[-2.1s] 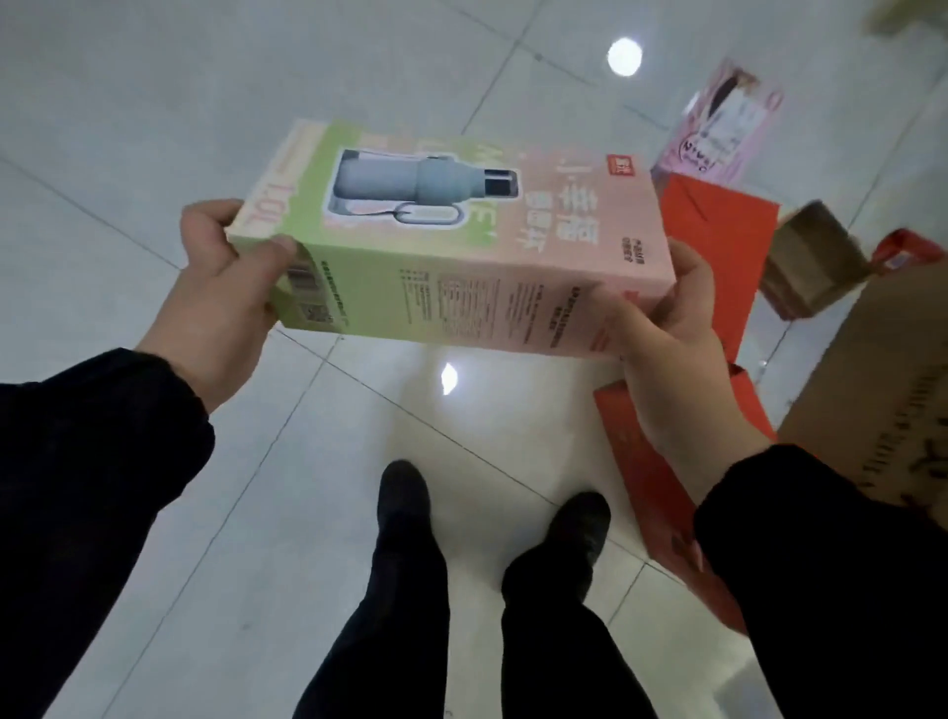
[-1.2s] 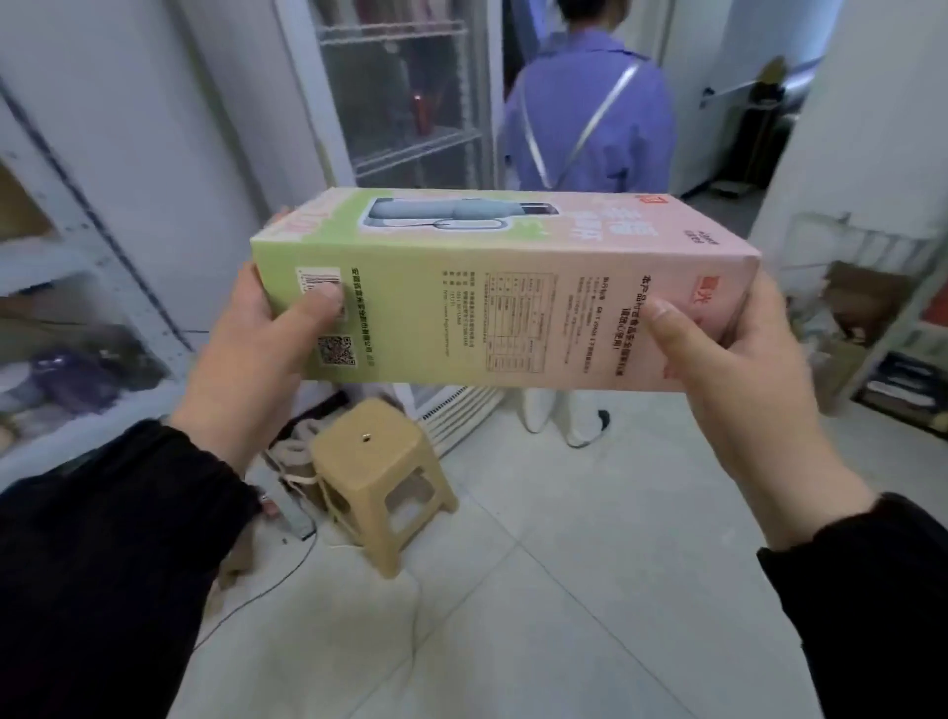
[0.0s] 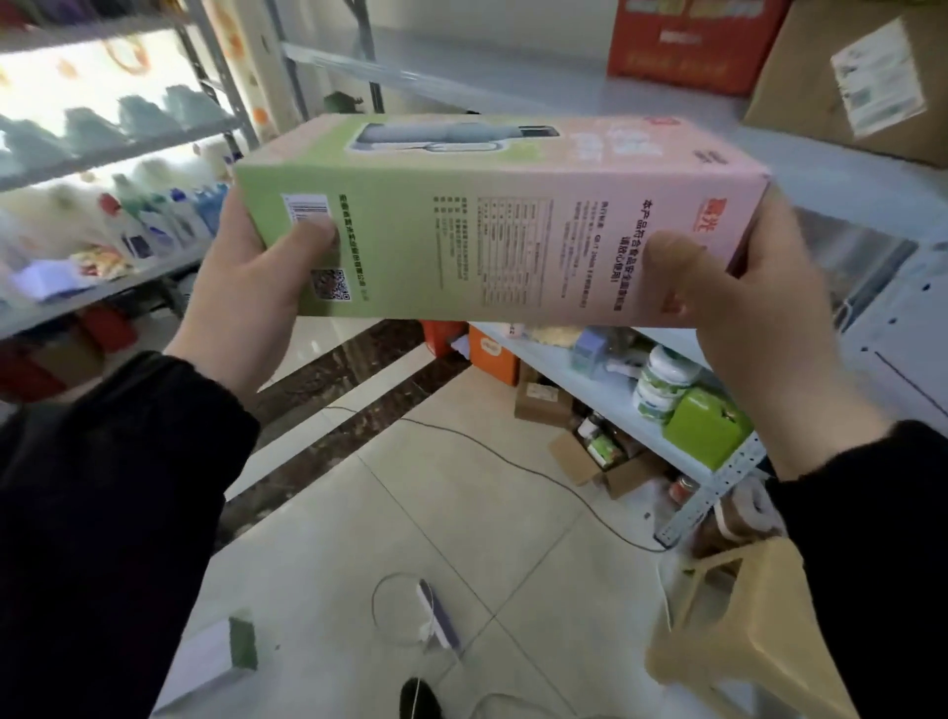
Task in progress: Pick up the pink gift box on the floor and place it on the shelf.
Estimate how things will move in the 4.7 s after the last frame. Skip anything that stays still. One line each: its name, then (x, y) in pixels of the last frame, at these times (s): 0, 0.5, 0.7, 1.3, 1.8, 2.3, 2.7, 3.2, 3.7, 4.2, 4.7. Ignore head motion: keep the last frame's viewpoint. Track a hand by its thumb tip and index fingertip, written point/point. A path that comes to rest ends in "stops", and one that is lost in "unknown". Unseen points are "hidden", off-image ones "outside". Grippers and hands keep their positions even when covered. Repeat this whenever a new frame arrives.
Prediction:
pink and green bottle gift box: (501, 222) (354, 94) (380, 55) outside (622, 12) (655, 42) (668, 46) (676, 41) (673, 41) (656, 32) hidden
left hand: (318, 223)/(309, 185) (237, 110)/(229, 79) (283, 69)/(277, 32) (487, 18)/outside (568, 33)/(568, 3) (603, 70)/(604, 53) (593, 81)/(598, 77) (590, 77)/(599, 72) (604, 80)/(610, 73) (666, 90)/(682, 91) (852, 333)/(898, 360)
right hand: (671, 243)/(702, 176) (481, 112)/(498, 59) (502, 79)/(523, 19) (646, 15)/outside (686, 50)/(718, 2) (711, 81)/(727, 61) (731, 95)/(741, 84) (722, 98)/(737, 88) (714, 90)/(722, 92) (689, 116)/(734, 103) (804, 451)/(910, 510)

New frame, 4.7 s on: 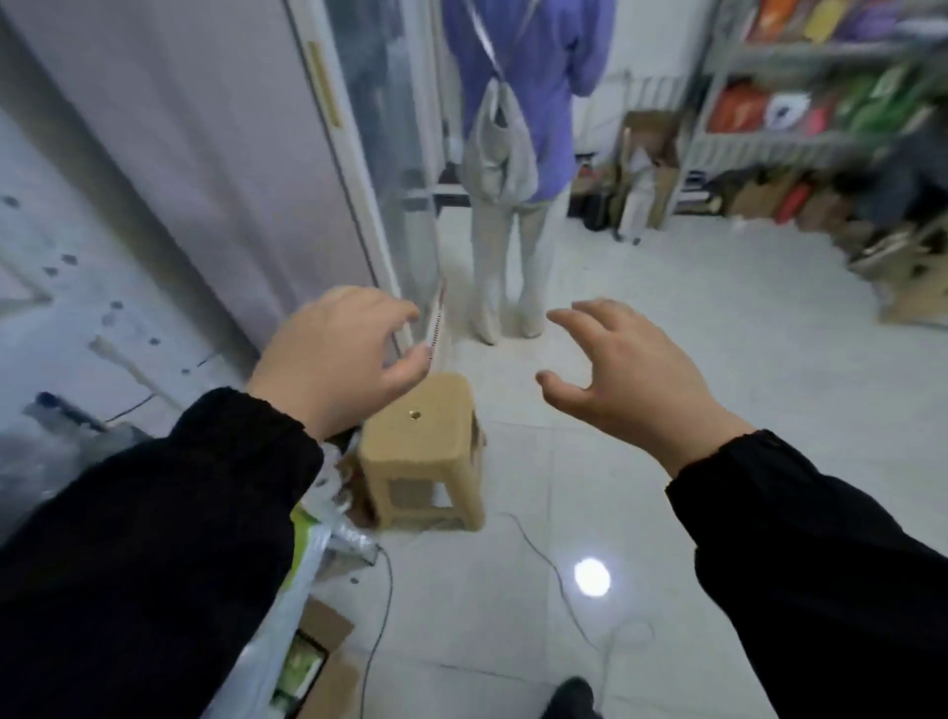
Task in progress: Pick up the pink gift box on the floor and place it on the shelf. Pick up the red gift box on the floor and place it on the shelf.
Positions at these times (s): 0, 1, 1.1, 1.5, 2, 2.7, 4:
left hand: (425, 341)/(407, 322) outside outside outside outside outside outside
right hand: (543, 374)/(556, 318) outside outside outside outside outside outside

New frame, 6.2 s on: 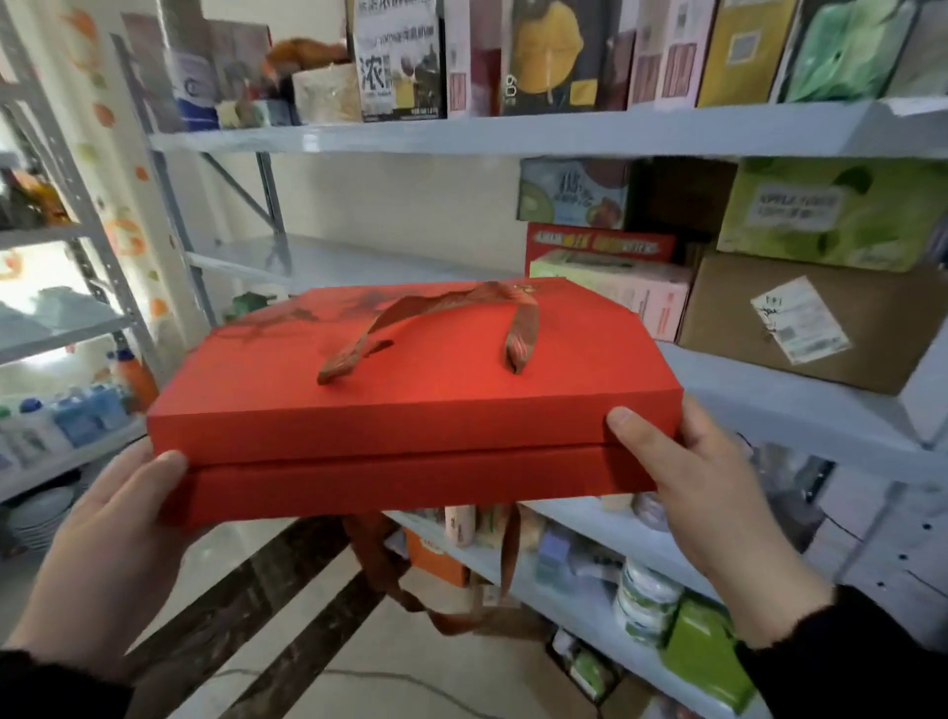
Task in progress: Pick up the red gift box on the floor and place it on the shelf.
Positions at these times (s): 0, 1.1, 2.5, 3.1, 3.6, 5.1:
flat red gift box with ribbon handles: (418, 397) (385, 224) (442, 219) (443, 219) (424, 212) hidden
left hand: (196, 446)/(203, 437) (288, 251)/(293, 243) (402, 240)/(404, 241) (404, 254)/(399, 248) (442, 266)/(456, 265) unknown
right hand: (607, 409)/(616, 385) (463, 233)/(468, 225) (494, 253)/(499, 259) (495, 257)/(496, 264) (475, 289)/(504, 271) unknown

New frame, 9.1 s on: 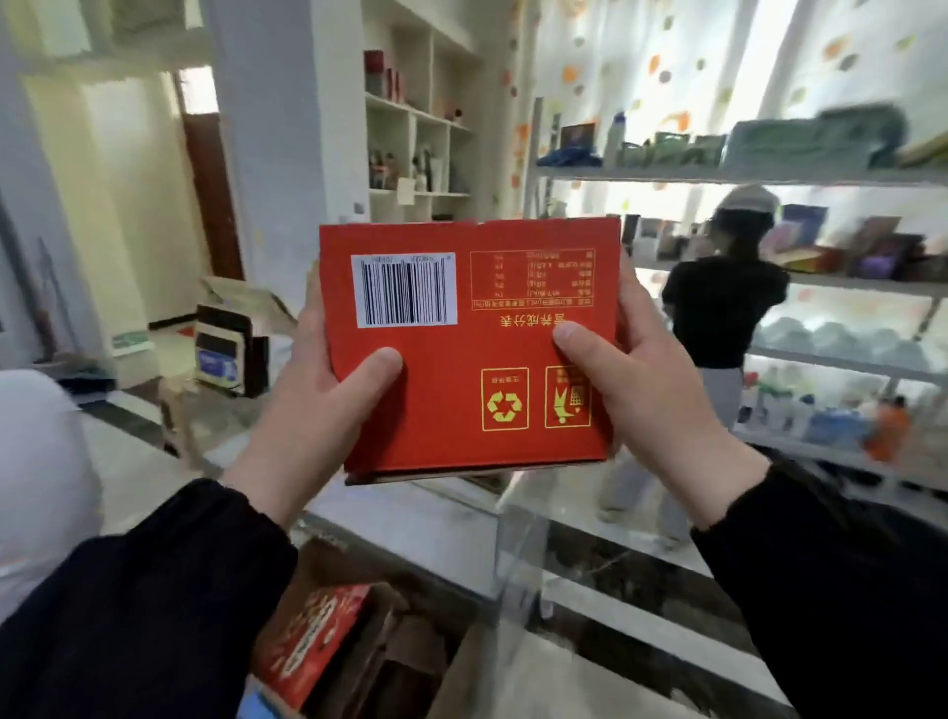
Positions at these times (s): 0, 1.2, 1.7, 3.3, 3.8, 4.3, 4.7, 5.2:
red drink carton with cartoon figure: (471, 348) outside outside outside outside outside outside outside
left hand: (401, 342)/(355, 259) outside outside outside unknown
right hand: (554, 318)/(591, 237) outside outside unknown

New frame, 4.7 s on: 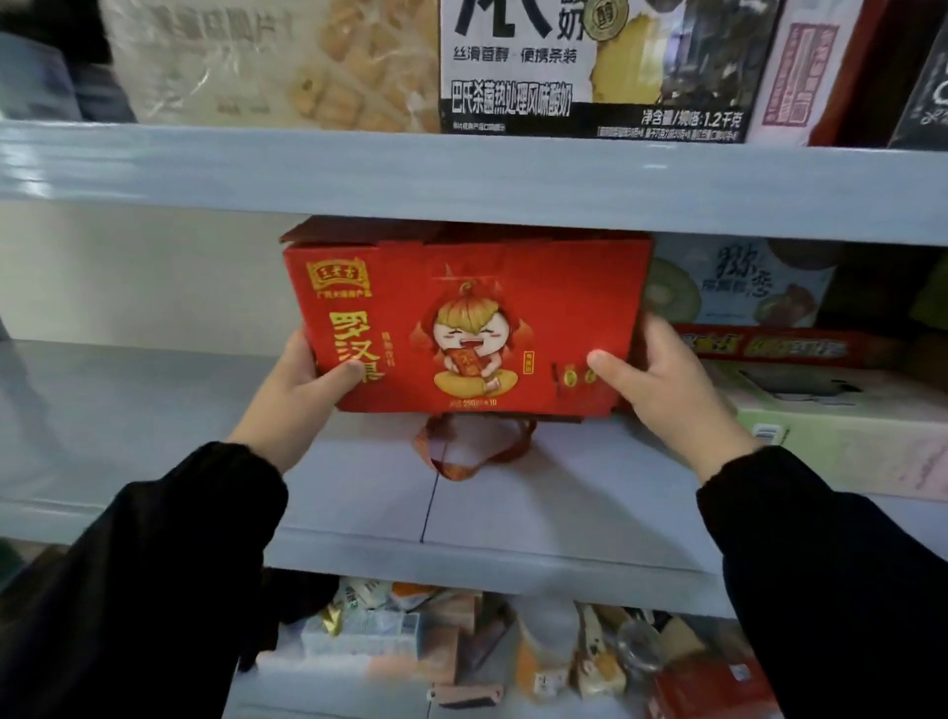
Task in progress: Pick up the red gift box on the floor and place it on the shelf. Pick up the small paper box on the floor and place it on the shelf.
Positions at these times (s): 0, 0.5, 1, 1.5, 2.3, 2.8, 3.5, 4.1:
red drink carton with cartoon figure: (467, 316) (470, 285) (478, 278) (478, 279) (471, 277) hidden hidden hidden
left hand: (364, 364)/(354, 322) (388, 290)/(380, 251) (402, 283)/(379, 249) (388, 262)/(386, 251) (411, 336)/(389, 347) outside unknown
right hand: (592, 351)/(600, 304) (581, 294)/(591, 264) (574, 285)/(587, 258) (594, 262)/(589, 278) (577, 352)/(596, 313) outside unknown

